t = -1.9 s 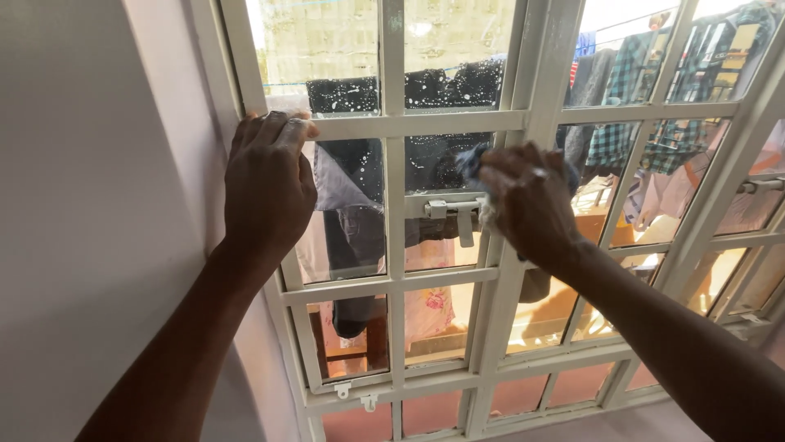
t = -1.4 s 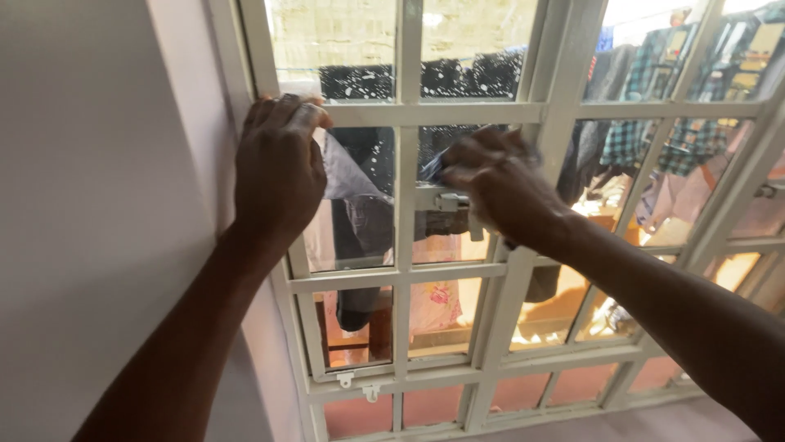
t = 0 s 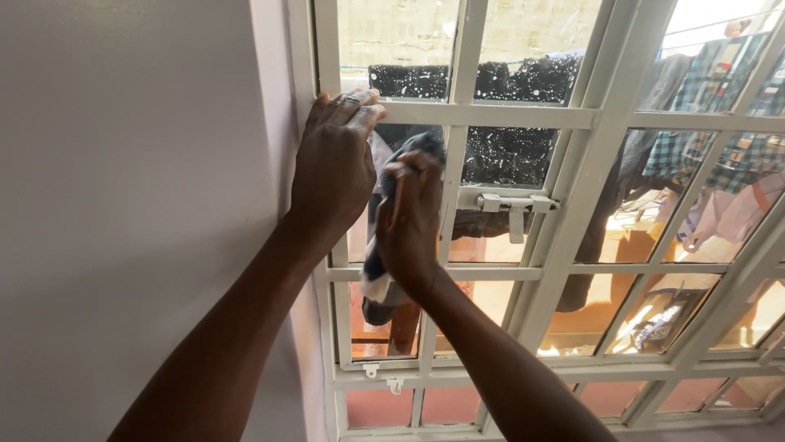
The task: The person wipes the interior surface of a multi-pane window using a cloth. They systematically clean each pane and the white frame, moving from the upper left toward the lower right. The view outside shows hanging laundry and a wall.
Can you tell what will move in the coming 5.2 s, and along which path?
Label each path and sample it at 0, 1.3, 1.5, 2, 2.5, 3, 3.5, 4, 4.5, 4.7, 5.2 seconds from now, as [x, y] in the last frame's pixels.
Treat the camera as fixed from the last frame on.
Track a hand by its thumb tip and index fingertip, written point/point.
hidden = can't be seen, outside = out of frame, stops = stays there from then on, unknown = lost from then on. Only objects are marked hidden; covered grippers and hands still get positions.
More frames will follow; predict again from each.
blue and white cleaning cloth: [392, 206] [376, 216] [361, 184] [380, 259] [385, 272] [411, 271] [400, 240] [485, 278] [464, 284] [441, 248] [488, 276]
left hand: [360, 136]/[385, 113] [336, 231]/[338, 177] [323, 227]/[325, 174] [313, 237]/[316, 190] [329, 238]/[336, 199] [330, 242]/[348, 210] [364, 238]/[386, 213] [366, 255]/[390, 235] [385, 254]/[407, 238] stops
right hand: [397, 193]/[389, 173] [368, 229]/[350, 216] [349, 201]/[333, 178] [375, 262]/[355, 248] [372, 277]/[344, 263] [399, 294]/[377, 270] [399, 246]/[399, 205] [487, 293]/[480, 268] [462, 259]/[477, 246] [434, 264]/[447, 231] [480, 278]/[493, 249]

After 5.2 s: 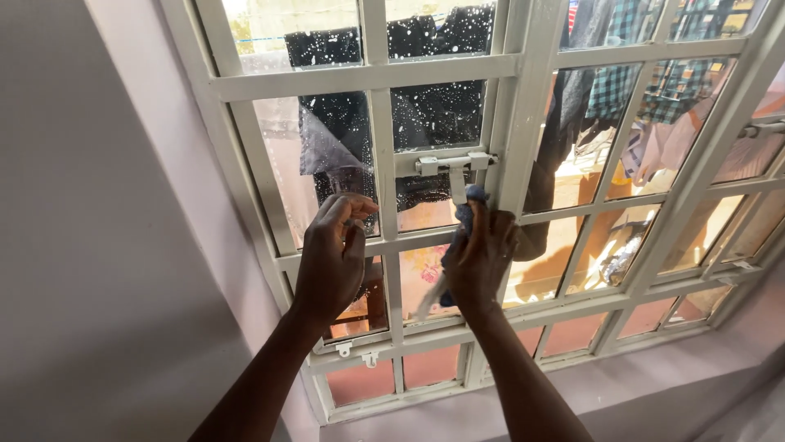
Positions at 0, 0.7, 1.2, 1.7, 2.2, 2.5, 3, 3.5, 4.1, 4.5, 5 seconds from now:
blue and white cleaning cloth: [464, 233] [463, 217] [492, 194] [464, 177] [486, 184] [487, 230] [512, 239] [506, 125] [529, 87] outside outside
left hand: [355, 225]/[376, 213] [433, 209]/[447, 192] [441, 207]/[449, 185] [448, 206]/[454, 190] [427, 231]/[434, 212] [445, 254]/[454, 239] [509, 235]/[498, 214] [489, 231]/[495, 193] [447, 169]/[467, 148] [439, 104]/[451, 70] [441, 100]/[459, 67]
right hand: [456, 237]/[465, 206] [459, 207]/[455, 185] [487, 173]/[478, 155] [455, 165]/[434, 156] [498, 162]/[480, 145] [495, 221]/[491, 195] [517, 226]/[517, 220] [497, 155]/[506, 118] [524, 103]/[533, 68] outside outside

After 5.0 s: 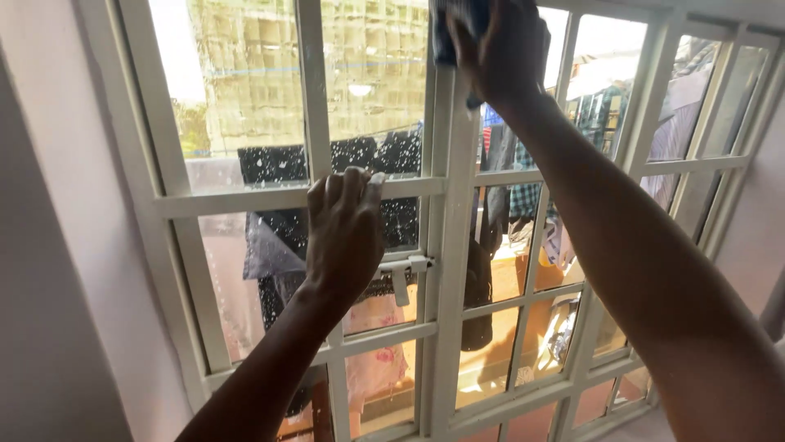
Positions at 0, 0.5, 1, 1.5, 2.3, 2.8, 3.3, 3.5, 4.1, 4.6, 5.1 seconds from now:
blue and white cleaning cloth: [456, 32] [461, 266] [490, 156] [510, 11] [475, 28] [482, 164] [484, 27] [486, 18] [487, 40] [527, 162] [486, 167]
left hand: [363, 207]/[377, 181] [364, 211]/[378, 183] [402, 209]/[415, 169] [427, 191]/[428, 170] [408, 181]/[407, 186] [411, 187]/[410, 189] [412, 188]/[413, 196] [415, 188]/[415, 197] [415, 187]/[411, 195] [413, 185]/[411, 188] [413, 184]/[413, 188]
right hand: [451, 26]/outside [459, 261]/[466, 242] [487, 168]/[498, 151] [518, 33]/outside [482, 48]/[488, 11] [495, 165]/[488, 152] [501, 46]/[487, 17] [512, 41]/[488, 16] [487, 62]/[493, 19] [520, 168]/[534, 151] [503, 169]/[495, 150]

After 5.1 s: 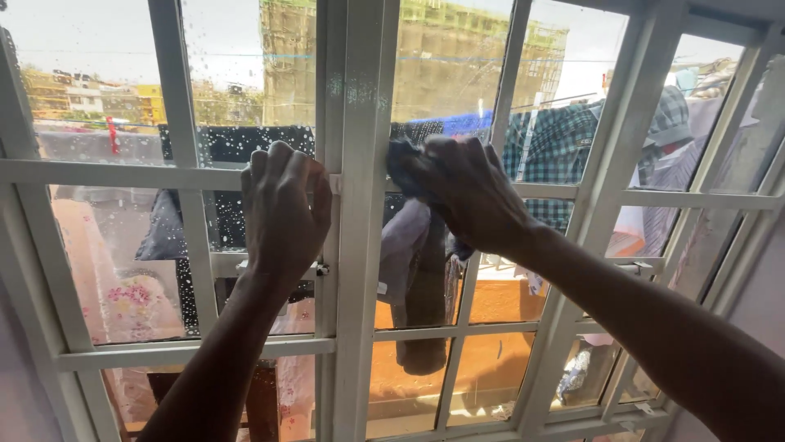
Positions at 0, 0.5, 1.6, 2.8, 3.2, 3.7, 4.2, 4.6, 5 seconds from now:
blue and white cleaning cloth: [413, 169] [428, 141] [407, 196] [379, 168] [418, 46] outside [567, 9] outside outside
left hand: [318, 178]/[319, 183] [320, 174]/[321, 180] [319, 178]/[323, 179] [363, 203]/[326, 178] [374, 188]/[337, 138] [398, 43]/outside [394, 18]/outside outside outside
right hand: [436, 174]/[423, 151] [428, 150]/[405, 143] [406, 228]/[395, 207] [380, 155]/[387, 110] [438, 34]/outside outside [587, 5]/outside outside outside

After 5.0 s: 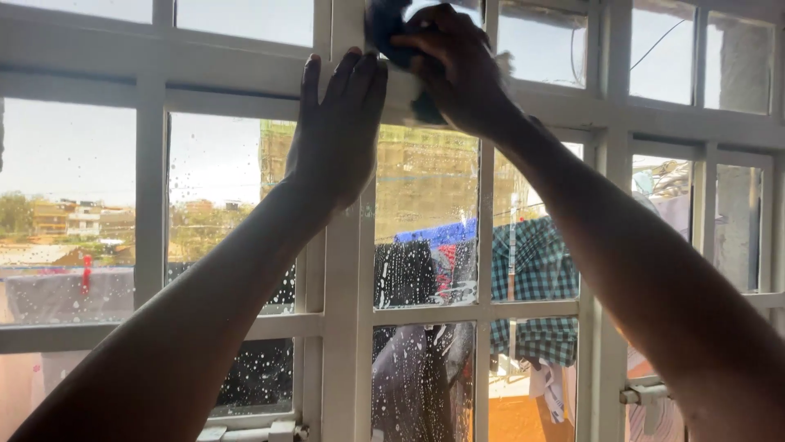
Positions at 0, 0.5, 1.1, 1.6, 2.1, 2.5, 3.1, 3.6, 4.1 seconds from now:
blue and white cleaning cloth: [400, 39] [451, 26] [478, 51] [528, 52] [519, 71] [498, 67] [536, 77] [567, 86] [579, 92]
left hand: [353, 118]/[381, 66] [354, 117]/[386, 69] [360, 116]/[389, 71] [372, 125]/[395, 71] [431, 112]/[448, 68] [424, 113]/[445, 72] [415, 117]/[438, 77] [415, 116]/[437, 72] [413, 114]/[435, 70]
right hand: [411, 59]/[399, 37] [453, 30]/[434, 2] [497, 19]/[490, 0] [549, 51]/[532, 28] [561, 87]/[528, 65] [519, 76]/[504, 62] unknown

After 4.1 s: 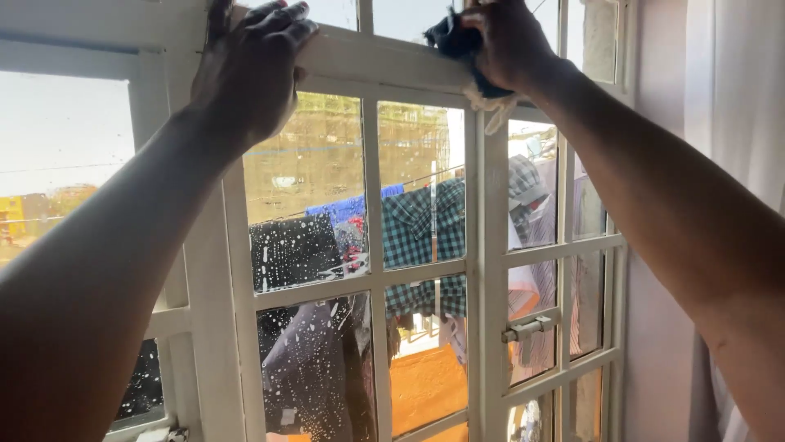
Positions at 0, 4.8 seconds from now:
left hand: [296, 69]/[315, 18] [249, 63]/[220, 9]

